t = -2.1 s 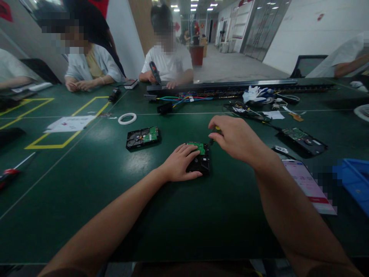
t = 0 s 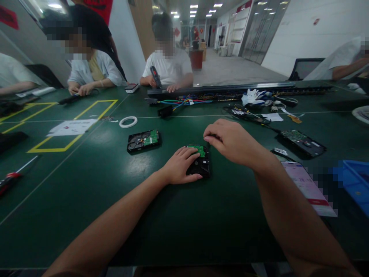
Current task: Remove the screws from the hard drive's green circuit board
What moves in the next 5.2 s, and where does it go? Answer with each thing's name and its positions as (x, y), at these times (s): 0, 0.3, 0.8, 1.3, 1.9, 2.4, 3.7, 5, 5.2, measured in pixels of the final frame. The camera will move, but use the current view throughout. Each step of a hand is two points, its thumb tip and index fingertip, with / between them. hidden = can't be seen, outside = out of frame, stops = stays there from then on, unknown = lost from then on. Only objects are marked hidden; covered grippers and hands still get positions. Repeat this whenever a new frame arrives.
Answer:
right hand: (207, 136)/(205, 139) (211, 136)/(204, 135) (210, 136)/(203, 136) (210, 136)/(205, 136) (209, 138)/(207, 137) (208, 137)/(207, 139) (209, 137)/(208, 133) (209, 136)/(208, 134) (209, 136)/(212, 134)

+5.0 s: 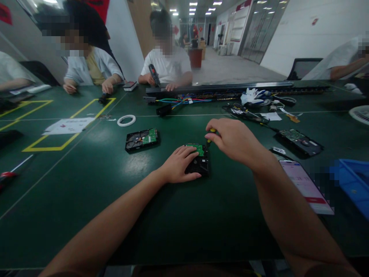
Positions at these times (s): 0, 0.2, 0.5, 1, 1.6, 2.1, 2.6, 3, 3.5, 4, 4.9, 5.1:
right hand: (209, 135)/(208, 133) (208, 135)/(212, 133) (204, 134)/(216, 135) (208, 136)/(212, 134) (207, 137)/(203, 136) (208, 135)/(207, 137) (206, 135)/(204, 138) (210, 135)/(204, 135) (209, 136)/(201, 133) (207, 136)/(205, 139) (208, 138)/(203, 135) (210, 137)/(202, 134)

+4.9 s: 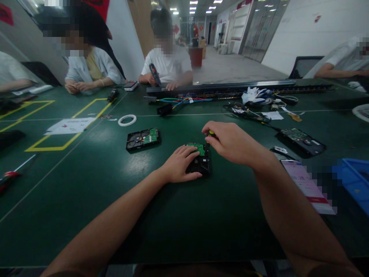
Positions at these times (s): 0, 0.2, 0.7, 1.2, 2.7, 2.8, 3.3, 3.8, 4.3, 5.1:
right hand: (208, 137)/(203, 135) (210, 137)/(202, 134) (203, 136)/(215, 135) (208, 142)/(208, 138) (209, 142)/(205, 138) (209, 142)/(203, 139) (208, 142)/(209, 138) (207, 143)/(207, 136) (209, 145)/(204, 141) (209, 143)/(207, 139)

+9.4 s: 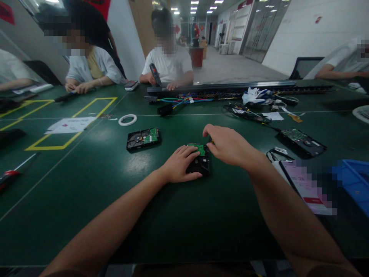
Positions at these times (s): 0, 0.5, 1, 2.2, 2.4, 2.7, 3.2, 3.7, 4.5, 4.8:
right hand: (210, 143)/(204, 136) (208, 139)/(208, 136) (210, 142)/(209, 137) (210, 143)/(205, 141) (207, 143)/(204, 136) (209, 144)/(202, 140) (208, 140)/(206, 131) (211, 143)/(204, 140) (212, 145)/(205, 147) (207, 140)/(208, 135)

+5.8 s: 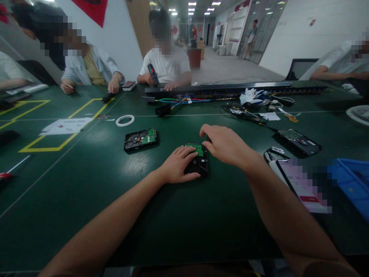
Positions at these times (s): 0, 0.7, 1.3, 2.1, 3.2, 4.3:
right hand: (206, 142)/(201, 137) (203, 139)/(205, 133) (207, 138)/(207, 135) (203, 137)/(204, 133) (210, 139)/(202, 134) (204, 133)/(209, 133)

